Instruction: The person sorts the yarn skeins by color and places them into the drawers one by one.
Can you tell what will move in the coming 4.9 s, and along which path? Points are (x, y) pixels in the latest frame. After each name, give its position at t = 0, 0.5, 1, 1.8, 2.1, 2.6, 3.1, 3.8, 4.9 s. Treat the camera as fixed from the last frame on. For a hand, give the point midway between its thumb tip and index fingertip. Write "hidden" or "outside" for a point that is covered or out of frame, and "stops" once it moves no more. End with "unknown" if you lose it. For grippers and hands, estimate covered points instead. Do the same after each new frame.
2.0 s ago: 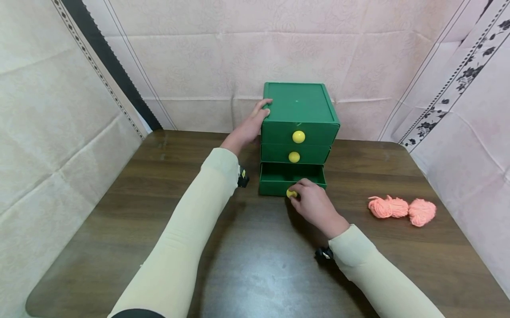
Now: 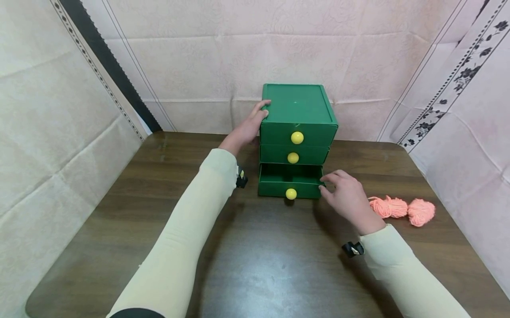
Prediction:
long coral pink yarn skein: (388, 208) (388, 208) (388, 208) (388, 208) (388, 208) hidden hidden hidden (377, 209)
right hand: (319, 185) (325, 184) (333, 184) (345, 185) (348, 187) (354, 188) (357, 192) (359, 199) (368, 206)

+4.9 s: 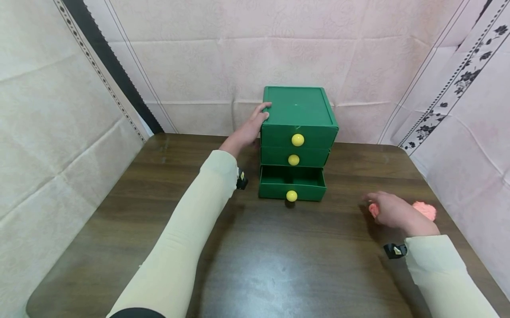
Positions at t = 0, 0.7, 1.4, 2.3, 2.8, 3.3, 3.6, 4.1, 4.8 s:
long coral pink yarn skein: (376, 210) (372, 208) (369, 207) (360, 196) (356, 191) (350, 190) (344, 188) (336, 183) (325, 177)
right hand: (368, 209) (366, 206) (364, 207) (356, 197) (353, 192) (349, 192) (343, 189) (335, 183) (322, 176)

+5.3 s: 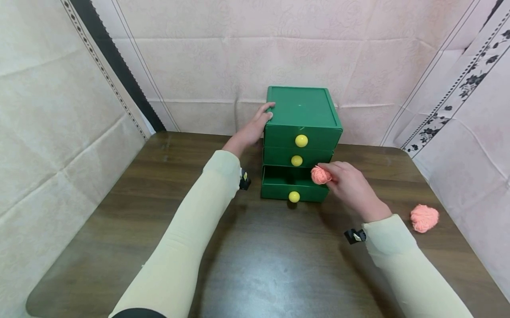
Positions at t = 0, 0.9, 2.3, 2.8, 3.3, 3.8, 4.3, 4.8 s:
long coral pink yarn skein: (322, 175) (313, 175) (303, 177) (301, 183) stops
right hand: (319, 174) (310, 176) (300, 175) (303, 177) (310, 177) (315, 176) (321, 175) (327, 177)

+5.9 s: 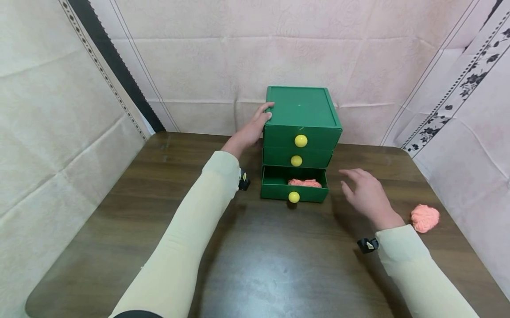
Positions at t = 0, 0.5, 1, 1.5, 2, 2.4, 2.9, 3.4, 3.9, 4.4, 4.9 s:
right hand: (340, 177) (347, 178) (351, 178) (358, 179) (363, 181) (367, 182) (372, 183) (377, 187) (383, 194) (389, 202) (392, 207)

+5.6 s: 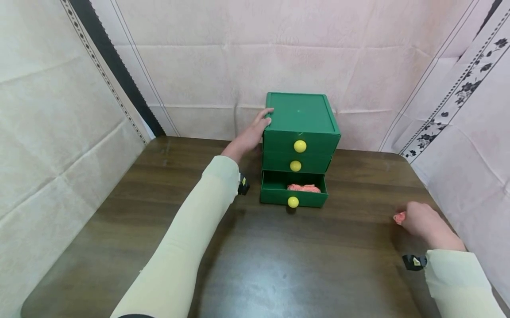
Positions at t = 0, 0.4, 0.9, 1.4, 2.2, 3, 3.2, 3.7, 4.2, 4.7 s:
round coral pink yarn skein: (401, 218) (403, 220) (397, 215) (386, 206) (370, 196) (357, 189) (354, 188) (346, 185) (336, 182) (326, 179)
right hand: (398, 215) (399, 218) (400, 220) (385, 207) (368, 197) (357, 191) (354, 190) (346, 187) (335, 183) (325, 180)

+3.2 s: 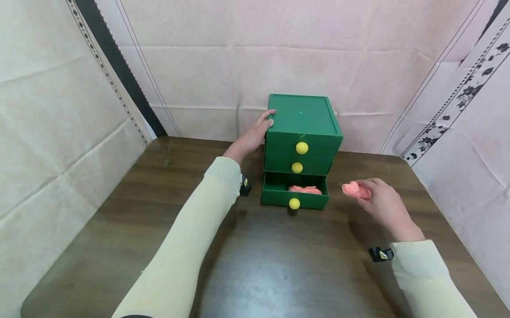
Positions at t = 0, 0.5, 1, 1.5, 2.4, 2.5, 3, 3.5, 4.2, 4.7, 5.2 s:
round coral pink yarn skein: (356, 190) (348, 187) (338, 183) (328, 181) (310, 183) (308, 183) (300, 183) (295, 182) (284, 184) (278, 181) (278, 181)
right hand: (355, 192) (347, 189) (337, 185) (327, 182) (310, 183) (309, 184) (301, 184) (295, 184) (288, 184) (290, 191) (290, 202)

